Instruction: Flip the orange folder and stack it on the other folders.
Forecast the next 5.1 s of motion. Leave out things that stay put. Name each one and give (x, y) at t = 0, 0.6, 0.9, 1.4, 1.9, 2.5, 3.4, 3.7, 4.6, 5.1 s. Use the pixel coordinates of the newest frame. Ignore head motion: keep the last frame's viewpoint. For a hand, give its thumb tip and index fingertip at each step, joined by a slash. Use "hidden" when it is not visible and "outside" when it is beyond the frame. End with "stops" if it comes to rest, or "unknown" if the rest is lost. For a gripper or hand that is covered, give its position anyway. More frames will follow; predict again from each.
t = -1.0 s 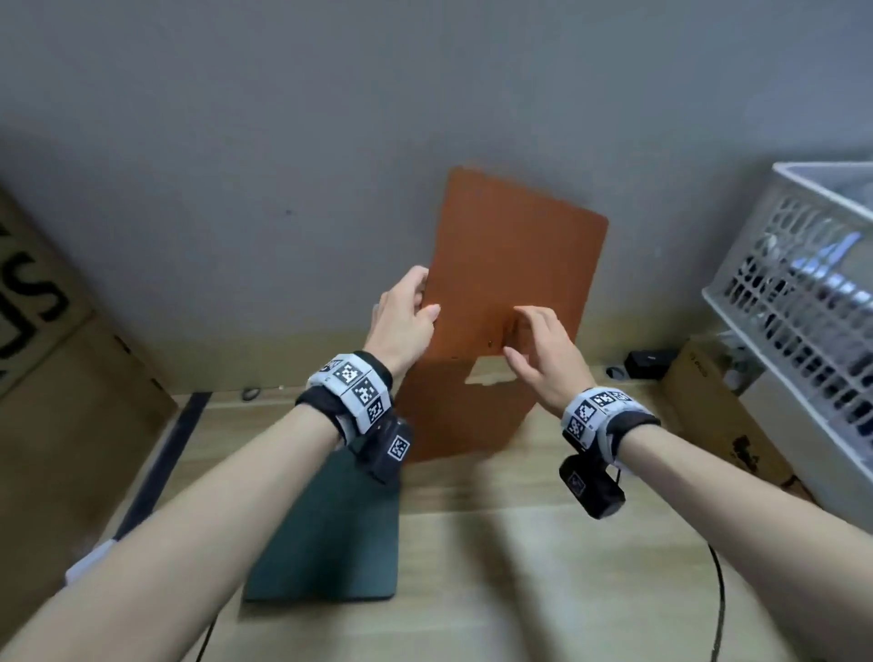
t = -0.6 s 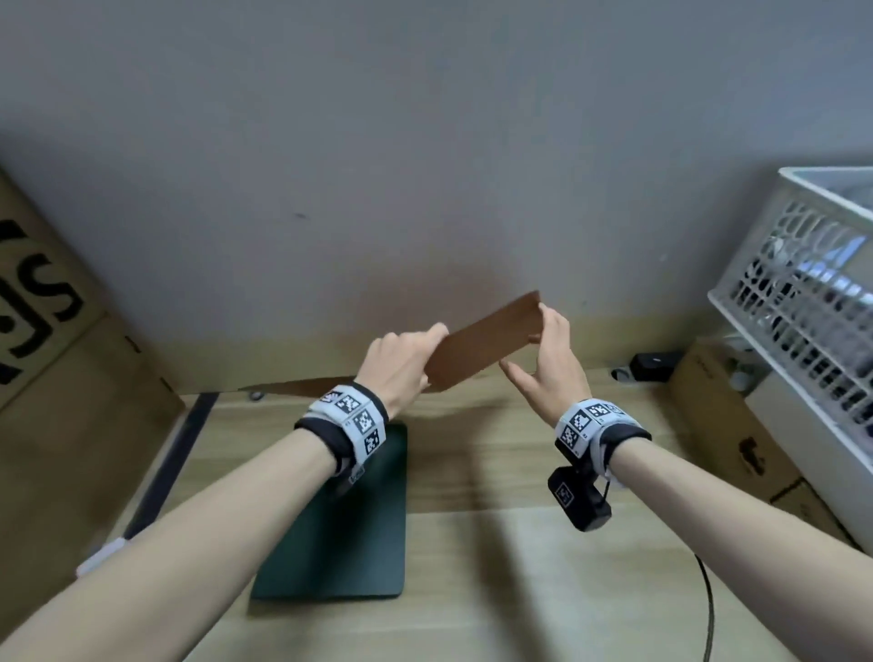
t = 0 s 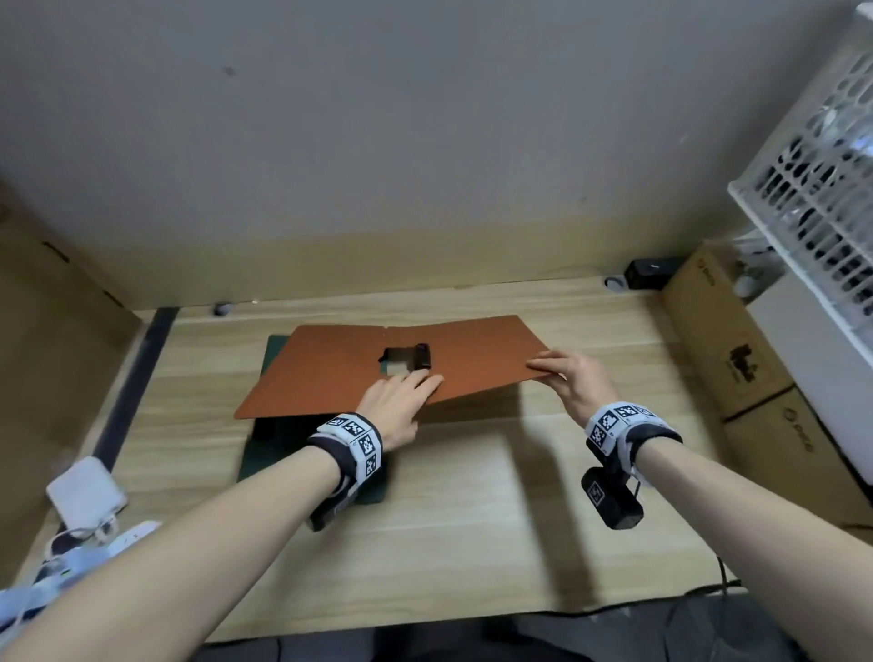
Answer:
orange folder: (406, 364) (417, 402) (420, 405) (410, 399) (418, 397) (476, 398) (453, 394) (375, 396) (323, 414) (334, 425)
left hand: (410, 417)/(437, 376) (380, 486)/(421, 439) (368, 471)/(394, 431) (290, 460)/(281, 412) (318, 406)/(325, 387) (445, 390)/(456, 396) (407, 425)/(394, 415) (325, 430)/(302, 419) (290, 409)/(261, 409) (297, 416)/(287, 410)
right hand: (532, 376)/(525, 368) (538, 459)/(529, 441) (495, 452)/(494, 428) (455, 463)/(449, 403) (439, 466)/(451, 415) (518, 355)/(512, 360) (491, 432)/(509, 424) (405, 434)/(431, 407) (362, 420)/(381, 405) (379, 410)/(391, 421)

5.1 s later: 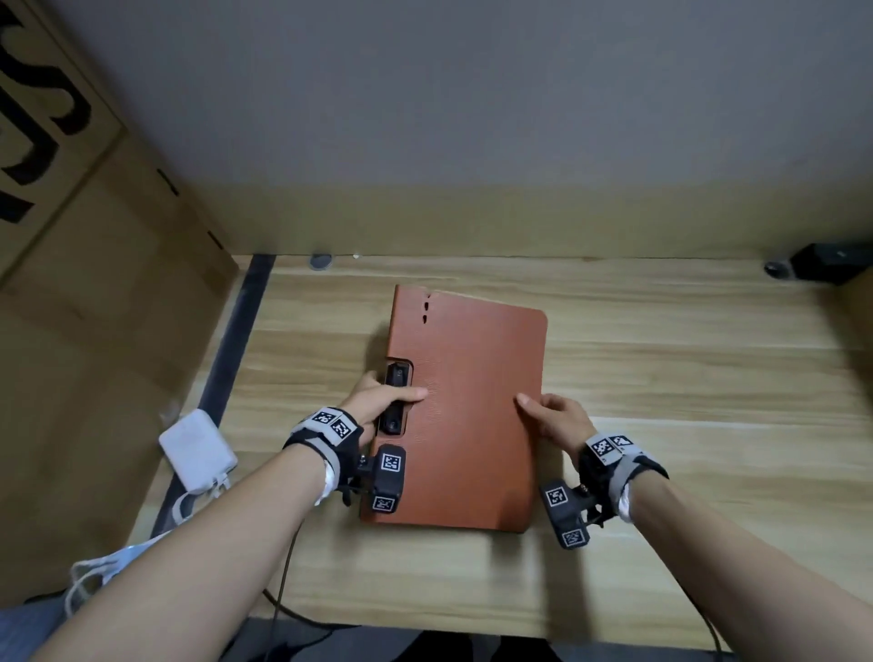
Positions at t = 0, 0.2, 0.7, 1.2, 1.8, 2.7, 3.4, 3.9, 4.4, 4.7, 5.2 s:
orange folder: (464, 408) (488, 370) (510, 382) (514, 379) (510, 363) (532, 361) (514, 355) (493, 325) (365, 324) (324, 319) (314, 318)
stack of folders with green cover: hidden (501, 249) (517, 306) (522, 278) (516, 269) (538, 280) (492, 273) (497, 239) hidden hidden hidden
left hand: (432, 395)/(406, 384) (443, 379)/(413, 345) (462, 395)/(438, 345) (462, 333)/(415, 253) (425, 242)/(427, 248) (527, 285)/(484, 278) (456, 368)/(432, 338) (435, 342)/(418, 331) (315, 304)/(311, 311) (277, 288)/(270, 301) (263, 296)/(260, 303)
right hand: (516, 397)/(527, 410) (550, 373)/(557, 385) (579, 394)/(583, 373) (620, 349)/(623, 280) (630, 263)/(628, 284) (662, 271)/(614, 285) (576, 366)/(580, 332) (554, 335)/(556, 306) (417, 315)/(421, 309) (367, 309)/(381, 311) (348, 315)/(365, 316)

